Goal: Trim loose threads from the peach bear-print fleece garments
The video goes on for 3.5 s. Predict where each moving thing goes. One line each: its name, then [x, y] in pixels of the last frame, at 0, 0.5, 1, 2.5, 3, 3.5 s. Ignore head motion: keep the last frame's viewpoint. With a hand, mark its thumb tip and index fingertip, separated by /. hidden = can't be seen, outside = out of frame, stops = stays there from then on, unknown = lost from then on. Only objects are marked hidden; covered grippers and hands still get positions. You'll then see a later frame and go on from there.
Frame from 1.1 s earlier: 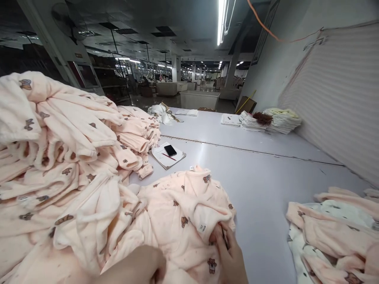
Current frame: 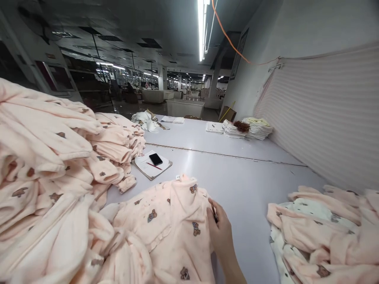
black thread snips: [214, 213] [200, 243] [201, 223] [200, 233] stops
peach bear-print fleece garment: [169, 233] [167, 228] [165, 221] [153, 254] [162, 231] [159, 220]
right hand: [207, 209]/[207, 200] [195, 237]/[191, 233] [192, 221]/[193, 219] [191, 229]/[189, 222] unknown

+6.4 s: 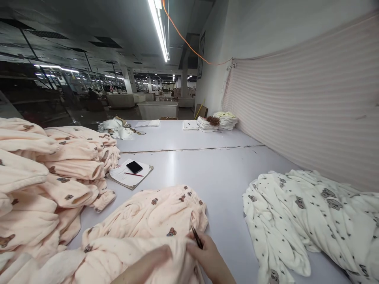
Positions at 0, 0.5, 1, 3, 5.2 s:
black thread snips: [197, 237] [191, 225] hidden [174, 253] [172, 276]
peach bear-print fleece garment: [151, 233] [136, 249] [140, 240] [130, 249] [143, 246]
right hand: [190, 240]/[187, 236] [184, 221]/[184, 224] unknown

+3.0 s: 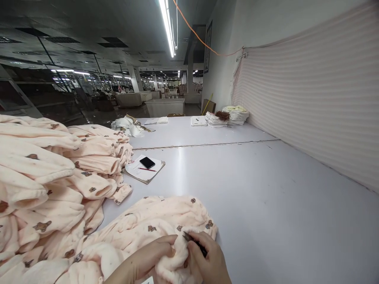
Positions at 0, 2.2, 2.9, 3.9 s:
black thread snips: [195, 243] [193, 265] [200, 259] [202, 211]
peach bear-print fleece garment: [154, 237] [164, 235] [166, 232] [168, 218]
left hand: [172, 257]/[183, 250] [182, 232]/[169, 224] [176, 241]/[170, 231] [197, 221]/[195, 218]
right hand: [191, 242]/[185, 236] [192, 259]/[188, 256] [198, 253]/[193, 253] [197, 210]/[196, 206]

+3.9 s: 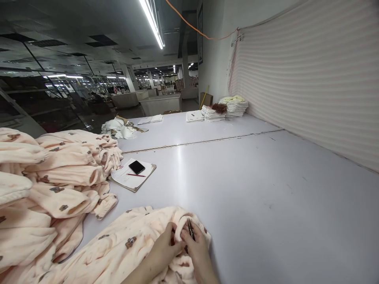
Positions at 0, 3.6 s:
black thread snips: [191, 230] outside
peach bear-print fleece garment: [145, 245] outside
left hand: [182, 245]/[181, 241] outside
right hand: [184, 229]/[184, 222] outside

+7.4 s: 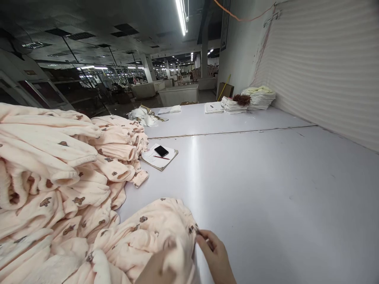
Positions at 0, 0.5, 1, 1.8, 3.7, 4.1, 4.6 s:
black thread snips: [200, 234] [193, 220] [188, 224] [178, 231] [182, 245] [176, 242] [174, 218]
peach bear-print fleece garment: [151, 241] [151, 222] [142, 232] [139, 234] [139, 243] [137, 245] [141, 248]
left hand: [177, 255]/[179, 244] [182, 219]/[176, 225] [166, 238]/[167, 230] [161, 226]/[164, 220] [149, 233]/[150, 226] [148, 238]/[150, 228] unknown
right hand: [197, 234]/[195, 235] [183, 221]/[181, 221] unknown

